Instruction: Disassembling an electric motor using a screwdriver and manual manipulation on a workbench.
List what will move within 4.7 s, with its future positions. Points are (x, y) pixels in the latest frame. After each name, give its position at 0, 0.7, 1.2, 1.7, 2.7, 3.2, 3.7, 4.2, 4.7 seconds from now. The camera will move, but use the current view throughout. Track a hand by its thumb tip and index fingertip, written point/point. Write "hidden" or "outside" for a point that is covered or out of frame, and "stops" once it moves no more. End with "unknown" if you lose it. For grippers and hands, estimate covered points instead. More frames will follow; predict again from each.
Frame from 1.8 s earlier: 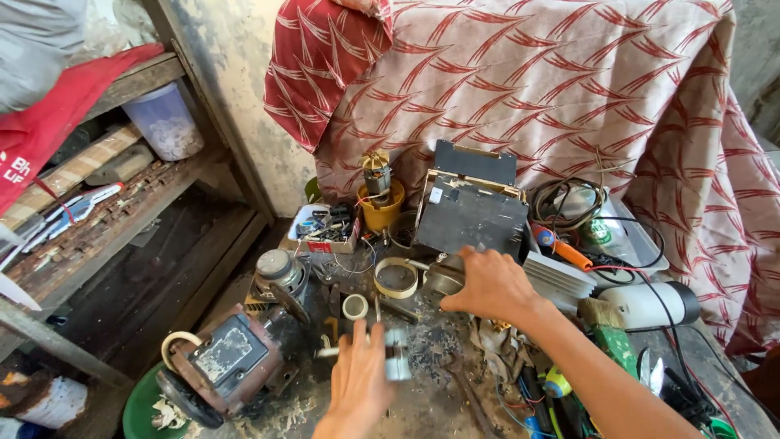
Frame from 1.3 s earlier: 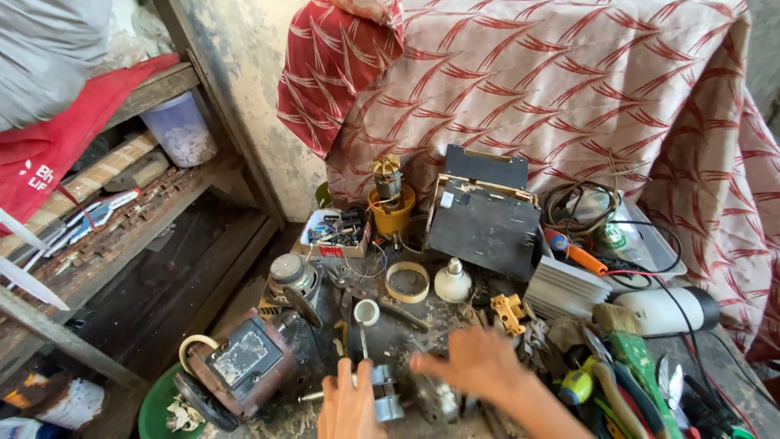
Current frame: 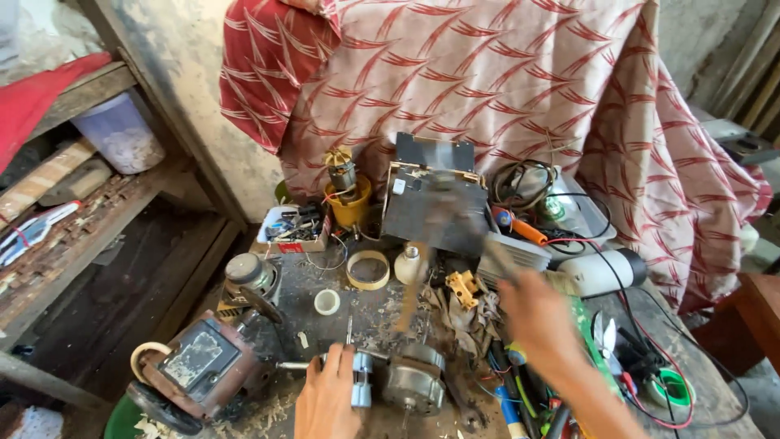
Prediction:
round silver electric motor: (414, 379) (414, 379) (429, 373) (411, 312) (400, 325) stops
bluish silver motor with side rod: (356, 379) (356, 379) (356, 379) (356, 379) (335, 378) (341, 373) (344, 371) (345, 369) (349, 367)
long dark metal shears: (469, 232) (624, 342) (621, 350) (616, 366) stops
left hand: (343, 405)/(349, 351) (350, 385)/(369, 319) (399, 401)/(432, 347) (408, 342)/(396, 296) (377, 355)/(362, 327) stops
right hand: (507, 288)/(506, 295) (656, 383)/(659, 358) (604, 329)/(601, 299) (421, 340)/(401, 286) (420, 341)/(412, 302) stops

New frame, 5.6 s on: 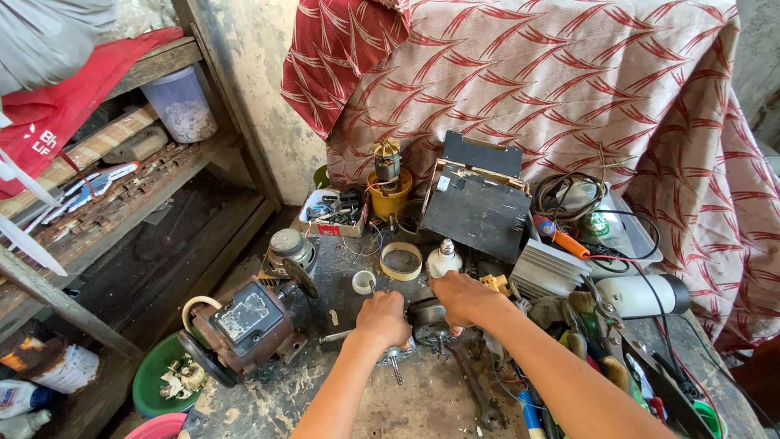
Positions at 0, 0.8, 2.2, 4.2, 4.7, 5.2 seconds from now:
bluish silver motor with side rod: (390, 343) (393, 335) (386, 327) stops
small round speaker: (290, 249) (290, 249) (290, 249) (290, 256) (326, 251) (287, 249)
left hand: (405, 345)/(393, 319) (398, 339)/(382, 299) (217, 320)/(167, 323) unknown
right hand: (453, 335)/(445, 302) (460, 334)/(432, 280) (304, 344)/(308, 280) (275, 258)/(269, 248) (311, 250)/(303, 240) (273, 247)/(267, 229)

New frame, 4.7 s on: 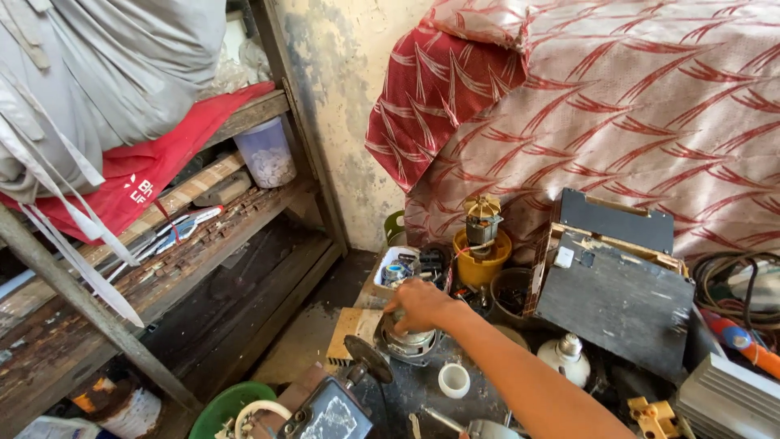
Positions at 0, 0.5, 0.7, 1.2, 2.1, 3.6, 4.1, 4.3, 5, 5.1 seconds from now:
small round speaker: (411, 332) (366, 326) (367, 325) (365, 318) (406, 320) stops
small finned metal heat sink: (353, 339) (353, 339) (353, 339) (338, 351) (399, 352) (411, 355) stops
right hand: (394, 331)/(384, 315) (352, 326)/(345, 299) (358, 320)/(377, 298) (361, 322)/(387, 309) (399, 317)/(430, 306) (504, 311)/(503, 295) outside outside outside outside

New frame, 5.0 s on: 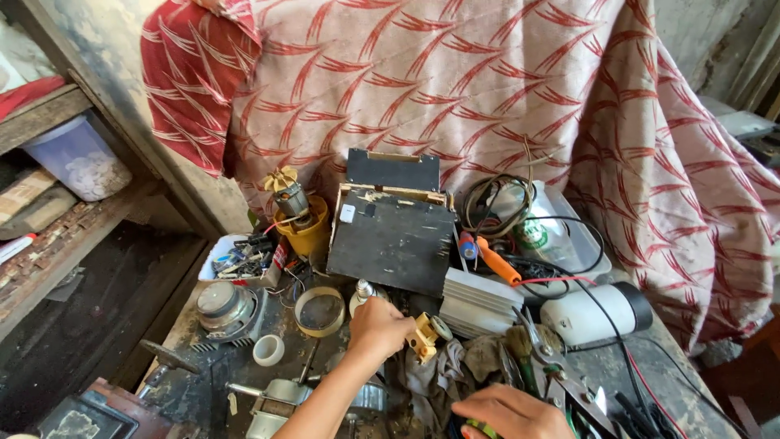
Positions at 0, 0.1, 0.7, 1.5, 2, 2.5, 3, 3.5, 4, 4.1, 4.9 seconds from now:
yellow plastic motor bracket: (423, 337) (417, 333) (298, 336) (339, 317) stops
left hand: (414, 328)/(406, 342) (407, 323)/(405, 329) (292, 327)/(293, 309) (385, 327)/(381, 335) (389, 317)/(380, 313) (386, 321)/(394, 328) (392, 331)/(396, 336) (310, 362)/(317, 355) (305, 388)/(308, 392) (307, 389)/(307, 393) (309, 393)/(310, 391)
right hand: (456, 433)/(447, 407) (462, 433)/(451, 409) outside/(476, 408) outside/(460, 419) unknown

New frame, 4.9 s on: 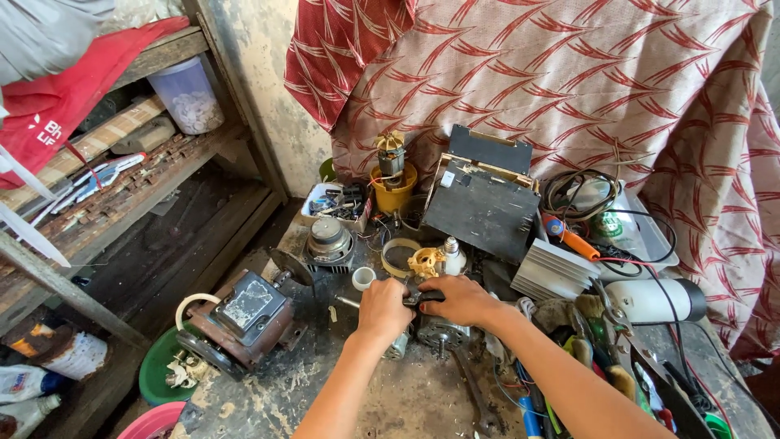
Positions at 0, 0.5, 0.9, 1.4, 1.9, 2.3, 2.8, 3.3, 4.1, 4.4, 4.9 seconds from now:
dirty grey rag: (507, 329) (507, 329) (498, 330) (508, 310) (519, 317) (546, 314) (534, 323) (553, 306) stops
blue-handled screwdriver: (414, 298) (410, 300) (403, 303) (402, 304) stops
left hand: (407, 311)/(407, 310) (410, 315)/(409, 303) (410, 309)/(410, 291) stops
right hand: (418, 303)/(418, 290) (437, 277)/(434, 281) (487, 298)/(469, 291) (522, 280)/(505, 282) (552, 298)/(541, 296) (494, 309)/(487, 311) (504, 304)/(541, 305) (485, 298)/(476, 296) (488, 270)/(488, 267) (474, 293)/(475, 280) (475, 301)/(473, 280)

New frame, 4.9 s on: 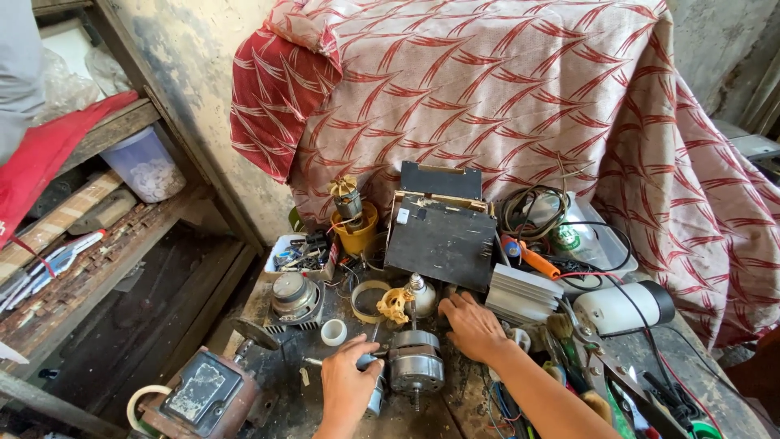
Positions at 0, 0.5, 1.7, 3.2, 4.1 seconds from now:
right hand: (451, 336)/(446, 315) (448, 327)/(444, 311) (456, 324)/(461, 320) stops

